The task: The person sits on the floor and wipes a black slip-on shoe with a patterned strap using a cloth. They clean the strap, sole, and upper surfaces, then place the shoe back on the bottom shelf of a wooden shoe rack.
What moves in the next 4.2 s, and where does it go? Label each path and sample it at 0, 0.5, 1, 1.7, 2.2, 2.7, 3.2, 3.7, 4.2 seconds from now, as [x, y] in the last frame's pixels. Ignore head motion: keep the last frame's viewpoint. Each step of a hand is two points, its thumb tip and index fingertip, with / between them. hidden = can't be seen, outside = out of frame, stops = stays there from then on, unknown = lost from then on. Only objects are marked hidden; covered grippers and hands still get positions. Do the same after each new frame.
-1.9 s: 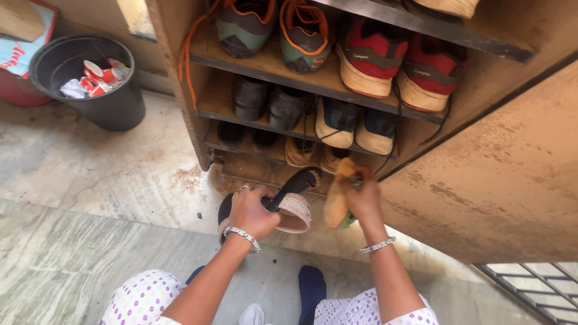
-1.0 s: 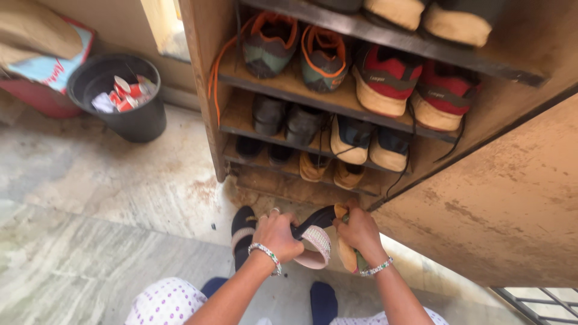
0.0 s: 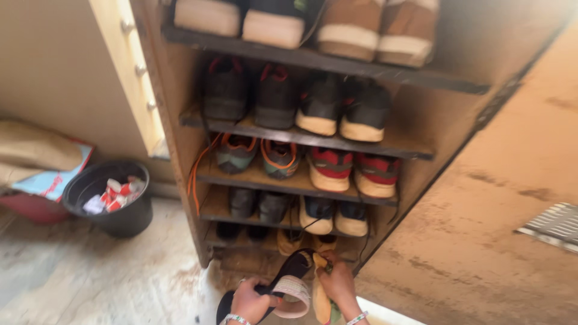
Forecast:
black heeled sandal with pink patterned strap: [289, 284] [328, 262] [424, 168] [388, 140] stops
black heeled sandal with pink patterned strap: [225, 309] [225, 309] [225, 309] [225, 309] [225, 309] [231, 305] [228, 295] [238, 289] [247, 293]
yellow cloth with floral print: [322, 289] [364, 303] [425, 244] [415, 155] [333, 231] [236, 306] [218, 295] [270, 277] [266, 295]
left hand: [276, 301]/[266, 285] [305, 304]/[307, 273] [415, 190]/[402, 174] [380, 201]/[368, 186] [251, 298]/[250, 289] outside outside/[245, 321] [229, 288]/[222, 279] [242, 274]/[241, 272]
right hand: [318, 266]/[322, 251] [355, 306]/[370, 274] [416, 230]/[440, 198] [416, 138]/[429, 123] [332, 208]/[352, 193] [230, 295]/[236, 273] [215, 315]/[223, 286] [271, 277]/[275, 256] [263, 286]/[261, 280]

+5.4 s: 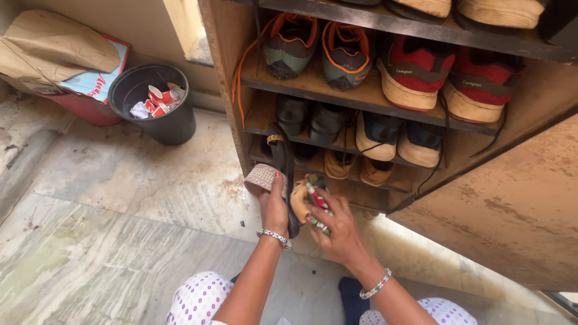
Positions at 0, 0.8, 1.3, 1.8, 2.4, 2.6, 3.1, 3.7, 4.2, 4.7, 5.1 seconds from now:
black heeled sandal with pink patterned strap: [277, 179] [268, 176] [283, 187] [292, 188] [303, 190] [302, 198] [292, 206] [300, 205] [308, 218] [310, 217] [312, 224]
yellow cloth with floral print: [307, 199] [300, 210] [316, 202] [308, 204] [311, 207] [315, 203] [340, 200] [319, 202] [337, 193] [354, 195] [331, 192]
left hand: [275, 174]/[289, 178] [276, 175]/[286, 167] [291, 178]/[297, 169] [288, 181]/[299, 184] [294, 187]/[308, 183] [298, 189]/[313, 189] [298, 188]/[309, 186] [303, 194]/[316, 190] [308, 195]/[317, 198] [312, 199]/[320, 199] [313, 203]/[323, 199]
right hand: [313, 226]/[307, 206] [312, 245]/[292, 224] [323, 231]/[309, 207] [318, 236]/[315, 213] [314, 229]/[311, 217] [319, 224]/[316, 212] [337, 208]/[338, 191] [320, 222]/[320, 208] [333, 210]/[336, 193] [348, 207]/[352, 184] [332, 217]/[325, 192]

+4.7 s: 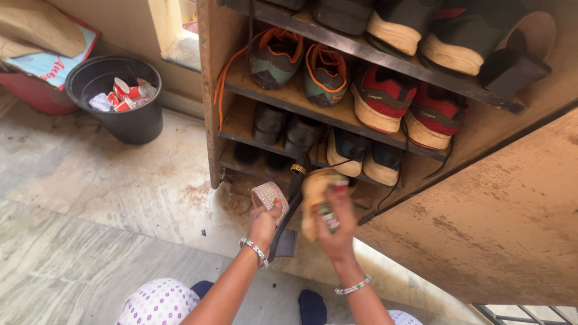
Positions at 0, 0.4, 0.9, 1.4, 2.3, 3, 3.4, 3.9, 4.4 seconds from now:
black heeled sandal with pink patterned strap: [284, 204] [280, 211] [284, 211] [289, 213] [293, 210] [300, 208] [302, 209] [296, 212] [274, 218]
yellow cloth with floral print: [321, 200] [299, 197] [314, 195] [328, 194] [328, 193] [345, 195] [349, 196] [337, 203] [306, 207]
left hand: [281, 204]/[288, 205] [282, 208]/[291, 205] [285, 201]/[295, 207] [288, 205]/[297, 206] [292, 208]/[297, 209] [296, 215]/[301, 211] [298, 218]/[300, 213] [286, 230]/[273, 221] [291, 209]/[289, 210]
right hand: [314, 212]/[319, 190] [299, 220]/[295, 196] [313, 209]/[314, 188] [327, 198]/[337, 184] [322, 200]/[332, 180] [346, 194]/[352, 181] [349, 191]/[356, 182] [332, 202]/[343, 186] [304, 215]/[314, 192]

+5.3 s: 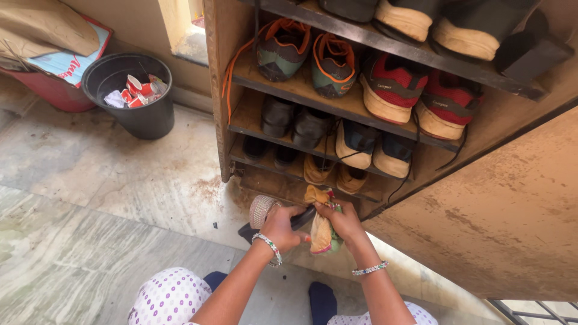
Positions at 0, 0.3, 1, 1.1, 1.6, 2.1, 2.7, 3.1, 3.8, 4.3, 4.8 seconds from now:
black heeled sandal with pink patterned strap: [274, 219] [273, 214] [268, 217] [271, 212] [289, 192] [288, 194] [290, 192] [287, 192] [294, 197] [299, 202] [302, 193]
yellow cloth with floral print: [322, 218] [327, 201] [308, 211] [312, 208] [334, 199] [316, 207] [316, 205] [315, 203] [320, 208] [316, 207] [306, 214]
left hand: [307, 236]/[302, 209] [300, 221]/[297, 205] [298, 219]/[295, 211] [295, 218]/[297, 206] [298, 213]/[299, 192] [292, 215]/[294, 193] [292, 213]/[293, 190] [293, 211]/[294, 190] [294, 218]/[297, 194] [300, 224]/[296, 215] [293, 216]/[297, 210]
right hand: [317, 204]/[317, 204] [324, 203]/[327, 191] [305, 209]/[306, 201] [311, 203]/[309, 197] [335, 192]/[336, 185] [313, 204]/[312, 195] [316, 202]/[317, 198] [313, 206]/[316, 195] [307, 215]/[313, 192] [315, 219]/[320, 194] [305, 221]/[299, 195]

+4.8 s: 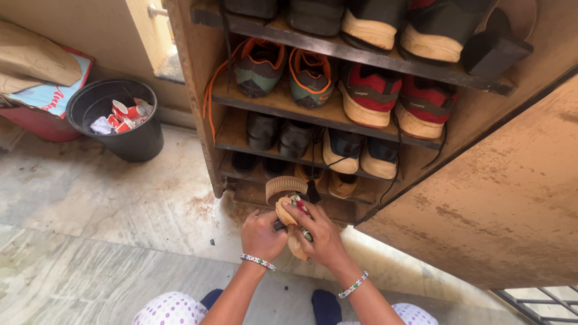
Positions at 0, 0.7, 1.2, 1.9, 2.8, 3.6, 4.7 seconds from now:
black heeled sandal with pink patterned strap: [289, 200] [289, 199] [293, 197] [289, 191] [290, 191] [292, 193] [309, 204]
yellow cloth with floral print: [294, 221] [304, 210] [318, 205] [296, 209] [310, 205] [304, 208] [353, 209]
left hand: [282, 225]/[286, 218] [289, 222]/[286, 205] [292, 221]/[287, 206] [285, 218]/[283, 201] [288, 219]/[284, 201] [289, 220]/[284, 202] [296, 231]/[295, 212]
right hand: [294, 229]/[285, 203] [309, 219]/[298, 191] [321, 206]/[320, 184] [304, 226]/[288, 203] [309, 210]/[308, 188] [307, 220]/[299, 196] [349, 201]/[361, 176]

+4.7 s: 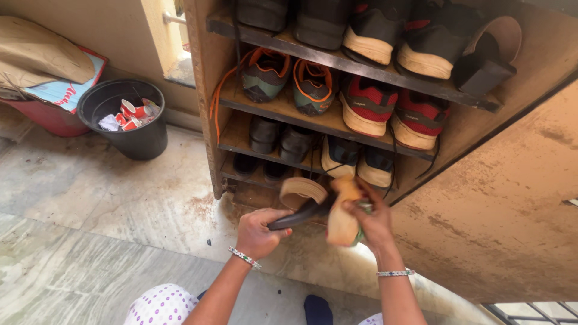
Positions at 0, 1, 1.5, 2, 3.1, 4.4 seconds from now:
black heeled sandal with pink patterned strap: [304, 206] [294, 211] [283, 213] [285, 210] [283, 210] [288, 218]
yellow cloth with floral print: [346, 213] [337, 206] [294, 218] [304, 212] [304, 211] [314, 203]
left hand: [290, 232]/[290, 213] [304, 249]/[294, 219] [293, 247]/[290, 225] [293, 246]/[290, 219] [292, 244]/[289, 220] [290, 251]/[295, 229]
right hand: [343, 205]/[355, 181] [329, 203]/[343, 184] [307, 225]/[298, 208] [310, 218]/[310, 204] [309, 220]/[307, 207] [312, 204]/[316, 186]

